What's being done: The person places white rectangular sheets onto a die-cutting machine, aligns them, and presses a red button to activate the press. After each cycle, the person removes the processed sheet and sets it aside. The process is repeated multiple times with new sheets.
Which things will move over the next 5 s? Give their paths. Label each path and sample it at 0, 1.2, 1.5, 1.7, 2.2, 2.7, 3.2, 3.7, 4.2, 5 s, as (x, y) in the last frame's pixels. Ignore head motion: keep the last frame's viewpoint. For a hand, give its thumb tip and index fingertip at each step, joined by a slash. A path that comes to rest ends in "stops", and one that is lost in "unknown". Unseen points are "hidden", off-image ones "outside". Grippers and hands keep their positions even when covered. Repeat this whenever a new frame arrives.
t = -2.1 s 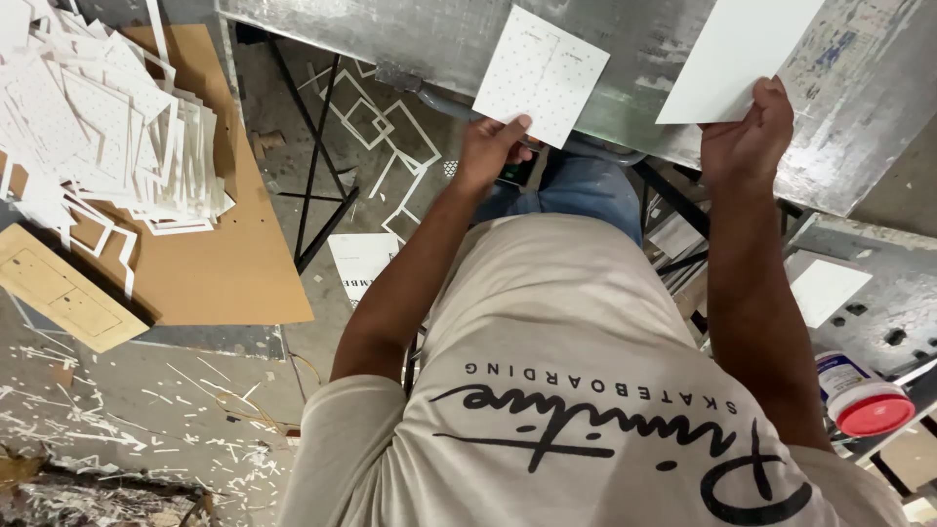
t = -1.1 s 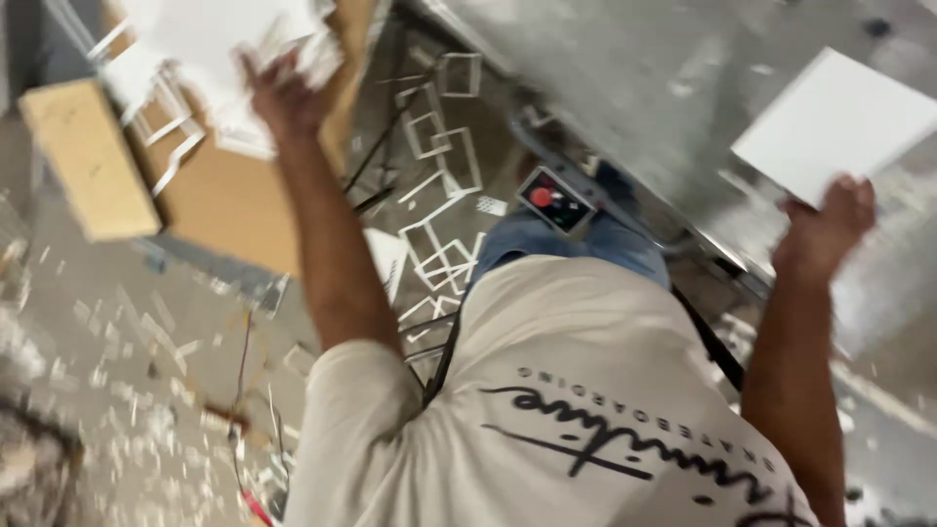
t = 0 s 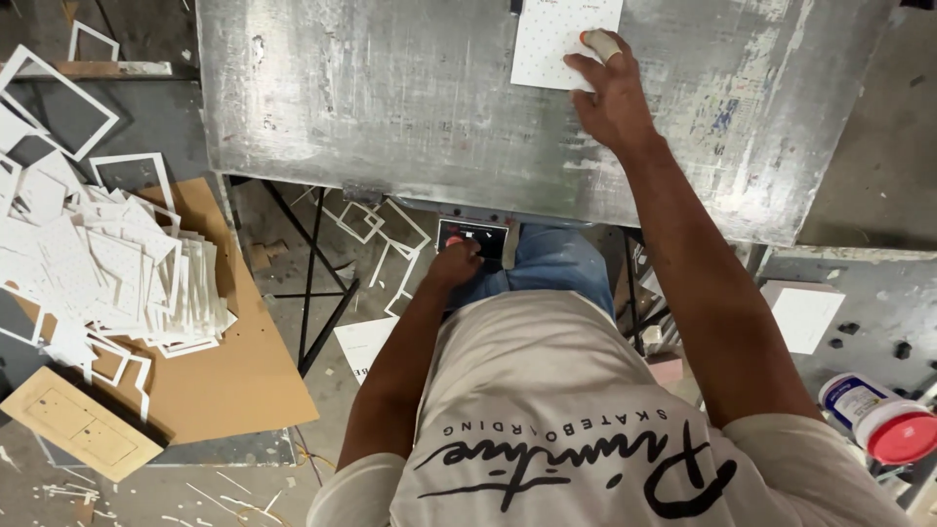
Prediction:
white dotted sheet: (565, 38) (563, 32) (561, 30) (568, 38) hidden hidden hidden hidden (626, 70) (626, 70)
white dotted sheet: (804, 318) (804, 318) (804, 318) (804, 318) (804, 318) (804, 318) (860, 352) outside (927, 173) (841, 156)
left hand: (483, 259)/(478, 250) (491, 265)/(484, 246) (486, 266)/(481, 249) (485, 265)/(481, 248) (466, 256)/(465, 247) (452, 264)/(448, 252) (460, 263)/(455, 250) (467, 248)/(468, 237) (491, 247)/(492, 245) (560, 119)/(555, 111)
right hand: (578, 92)/(568, 62) (577, 87)/(560, 61) (555, 92)/(562, 43) (546, 79)/(577, 19) (747, 35)/outside (790, 331)/(886, 348) (829, 356)/(827, 360) outside (912, 222)/(905, 212) (827, 193)/(812, 177)

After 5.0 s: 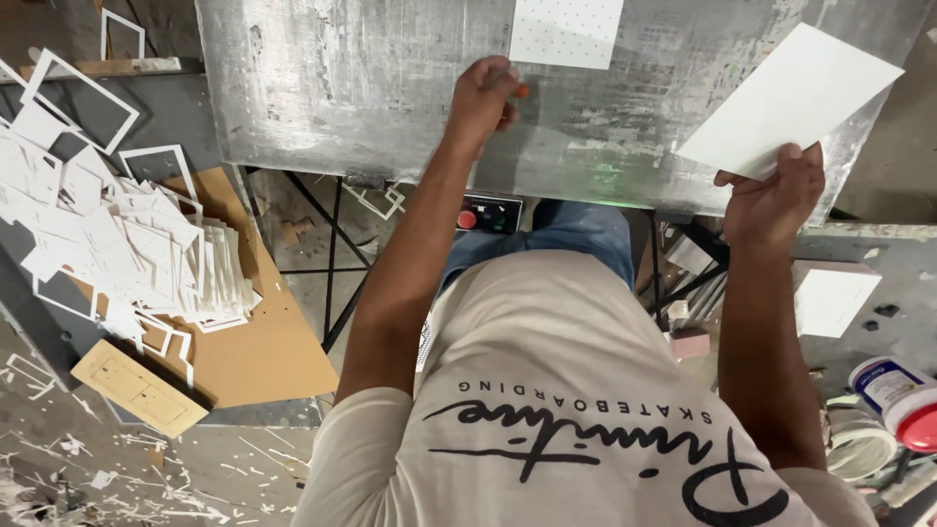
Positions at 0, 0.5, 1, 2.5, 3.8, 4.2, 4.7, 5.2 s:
white dotted sheet: (565, 22) (571, 28) (573, 49) (479, 158) hidden hidden hidden hidden
white dotted sheet: (791, 102) (786, 115) (786, 112) (744, 58) (619, 17) (595, 6) (584, 23) (576, 27)
left hand: (513, 75)/(511, 66) (514, 62)/(515, 67) (513, 85)/(514, 92) (500, 194)/(505, 193) (419, 231)/(422, 225) (479, 232)/(483, 225) (501, 240)/(499, 230) (513, 249)/(509, 230)
right hand: (794, 145)/(780, 126) (799, 148)/(791, 130) (799, 148)/(787, 133) (716, 124)/(702, 117) (631, 90)/(627, 53) (617, 72)/(617, 38) (613, 73)/(614, 33) (612, 67)/(605, 30)

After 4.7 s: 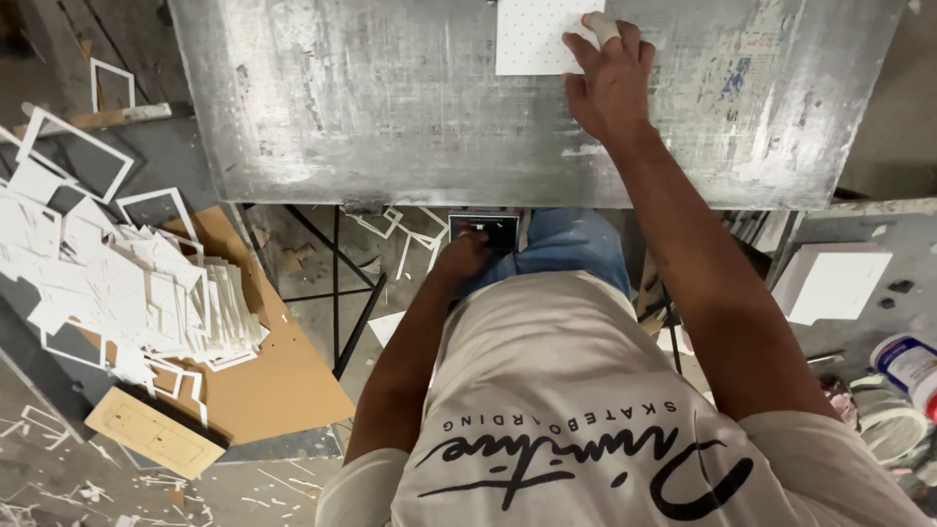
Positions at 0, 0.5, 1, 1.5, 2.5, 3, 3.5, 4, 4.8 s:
left hand: (488, 249)/(486, 240) (502, 257)/(496, 238) (503, 255)/(497, 238) (504, 254)/(498, 245) (494, 256)/(494, 248) (491, 256)/(495, 248) (453, 254)/(453, 240) (440, 260)/(436, 248) (440, 255)/(435, 240)
right hand: (575, 80)/(570, 42) (573, 74)/(562, 40) (570, 72)/(561, 40) (574, 71)/(562, 37) (516, 51)/outside (520, 7)/outside (694, 46)/outside (656, 280)/(655, 262) (619, 226)/(614, 211)

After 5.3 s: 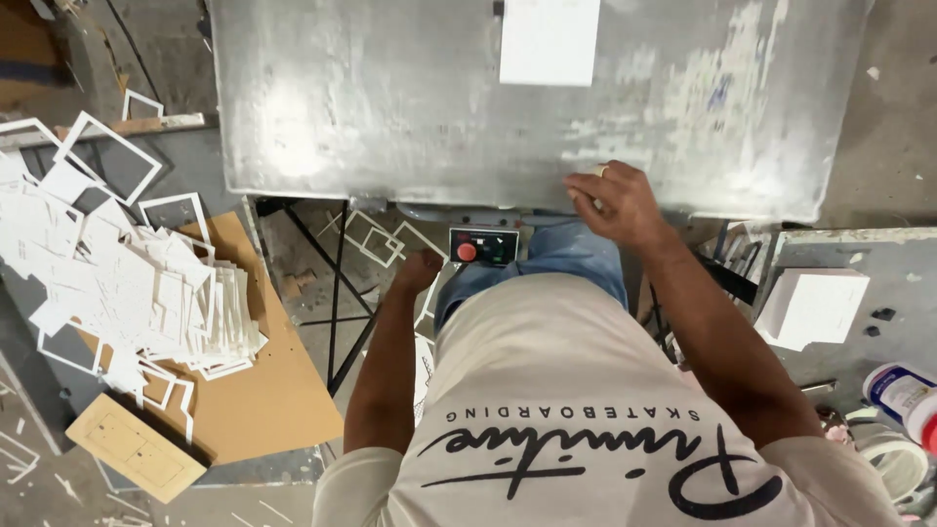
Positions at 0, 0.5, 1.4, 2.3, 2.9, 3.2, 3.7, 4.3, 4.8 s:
white dotted sheet: (549, 37) (549, 37) (559, 41) (572, 64) (562, 79) (555, 90) (539, 109) (526, 115) (513, 117)
left hand: (439, 259)/(441, 262) (489, 192)/(494, 188) (508, 95)/(511, 101) (522, 117)/(519, 126) (515, 138)/(510, 142) (517, 144)/(509, 151) (512, 161)/(509, 172) (509, 166)/(516, 166) (501, 168)/(508, 169)
right hand: (572, 190)/(567, 181) (607, 109)/(600, 98) (605, 90)/(597, 97) (601, 108)/(600, 115) (600, 118)/(594, 122) (598, 125)/(590, 126) (588, 133)/(582, 138) (579, 135)/(573, 140) (575, 130)/(565, 132)

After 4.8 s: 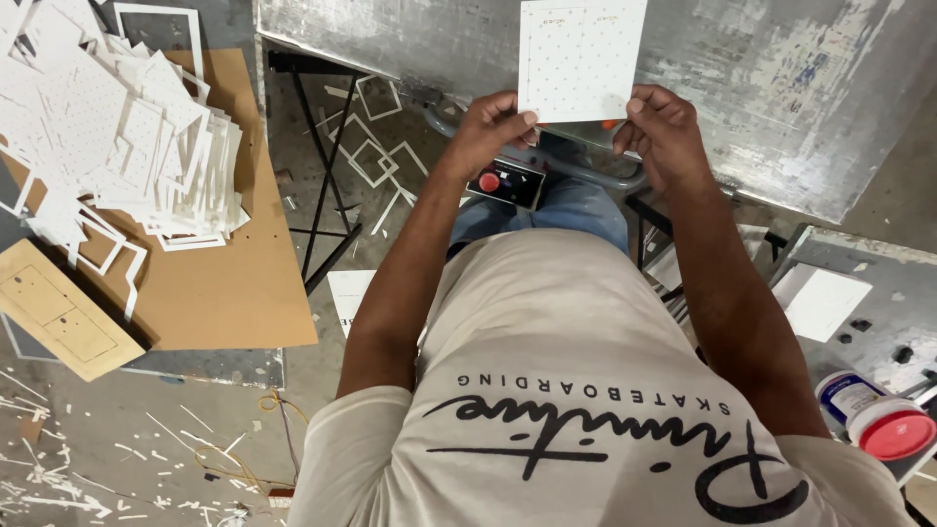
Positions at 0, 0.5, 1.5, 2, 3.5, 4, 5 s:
white dotted sheet: (580, 59) (489, 34) (74, 114) hidden hidden hidden hidden
white dotted sheet: (824, 305) (824, 305) (824, 305) (824, 305) (752, 150) (638, 84) outside
left hand: (534, 113)/(539, 116) (462, 101)/(470, 91) (156, 183)/(170, 186) (506, 188)/(515, 178) (573, 163)/(579, 150) (550, 116)/(556, 88) (551, 24)/outside
right hand: (632, 99)/(618, 96) (639, 91)/(631, 86) (631, 107)/(626, 101) (748, 215)/(751, 213) (712, 186)/(718, 182) (616, 150)/(628, 128) (631, 53)/(643, 28)

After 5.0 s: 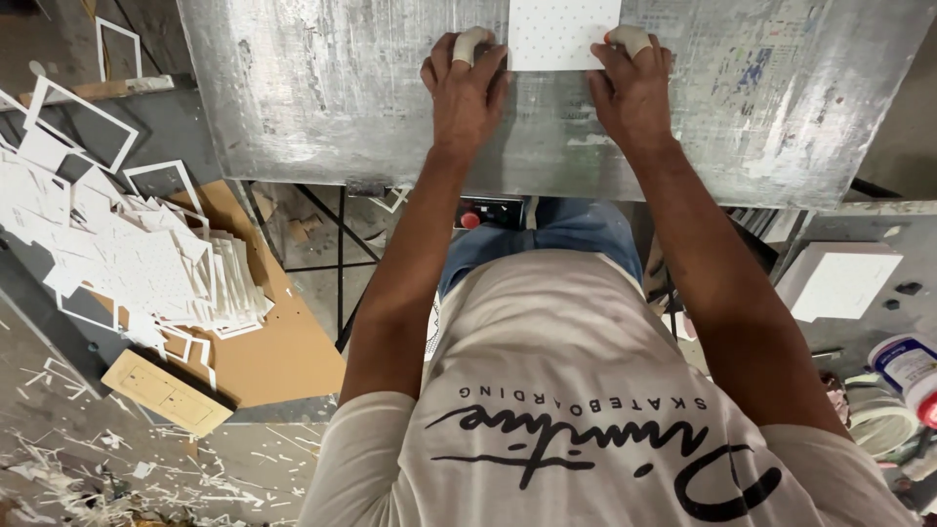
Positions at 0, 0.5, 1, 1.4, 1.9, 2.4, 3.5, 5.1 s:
left hand: (505, 79)/(504, 54) (504, 64)/(501, 36) stops
right hand: (593, 76)/(594, 53) (595, 70)/(597, 48) (596, 74)/(606, 39) (598, 70)/(607, 35) (599, 70)/(610, 36) (601, 73)/(610, 36) (599, 71)/(605, 28) (584, 42)/(599, 2)

